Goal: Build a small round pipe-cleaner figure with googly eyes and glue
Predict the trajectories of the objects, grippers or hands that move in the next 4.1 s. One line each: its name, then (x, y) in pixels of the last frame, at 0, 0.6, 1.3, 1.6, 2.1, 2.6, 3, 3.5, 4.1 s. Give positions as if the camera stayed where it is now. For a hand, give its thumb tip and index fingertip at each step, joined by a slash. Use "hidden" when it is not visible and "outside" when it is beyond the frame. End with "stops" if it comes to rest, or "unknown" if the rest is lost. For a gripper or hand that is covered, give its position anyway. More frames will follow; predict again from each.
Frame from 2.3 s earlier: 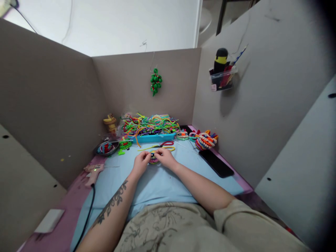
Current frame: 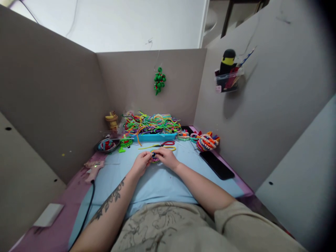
right hand: (156, 155)/(152, 154) (156, 155)/(152, 154) (155, 155)/(154, 153) (155, 154)/(154, 153) (155, 154)/(153, 152) (156, 154)/(155, 155) (157, 154)/(155, 154) (157, 154)/(155, 155) (156, 156)/(156, 159)

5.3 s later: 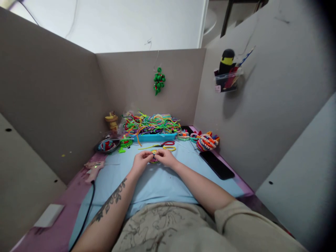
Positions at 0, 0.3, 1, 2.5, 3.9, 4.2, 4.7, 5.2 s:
left hand: (155, 155)/(152, 154) (154, 155)/(152, 154) (154, 155)/(152, 154) (154, 154)/(152, 153) (153, 153)/(152, 157) (151, 156)/(149, 159) (148, 158)/(146, 160) (148, 155)/(146, 157)
right hand: (155, 156)/(155, 159) (156, 154)/(156, 156) (156, 155)/(155, 158) (155, 154)/(156, 157) (156, 153)/(156, 155) (157, 150)/(156, 152) (158, 150)/(157, 150) (151, 157)/(151, 148)

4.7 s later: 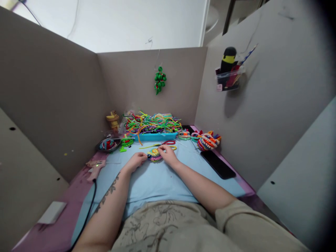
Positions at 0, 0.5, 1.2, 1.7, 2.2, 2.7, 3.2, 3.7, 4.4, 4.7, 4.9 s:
left hand: (149, 157)/(147, 159) (149, 154)/(147, 156) (151, 157)/(149, 159) (151, 155)/(151, 158) (152, 154)/(149, 158) (154, 159)/(150, 163) (153, 155)/(151, 158) (152, 153)/(151, 156) (154, 156)/(154, 157) stops
right hand: (159, 149)/(157, 149) (152, 156)/(151, 148) (153, 159)/(149, 153) (153, 157)/(151, 154) (154, 156)/(150, 152) (155, 153)/(151, 152) (155, 152)/(154, 149) (154, 153)/(153, 153) (155, 153)/(157, 157) stops

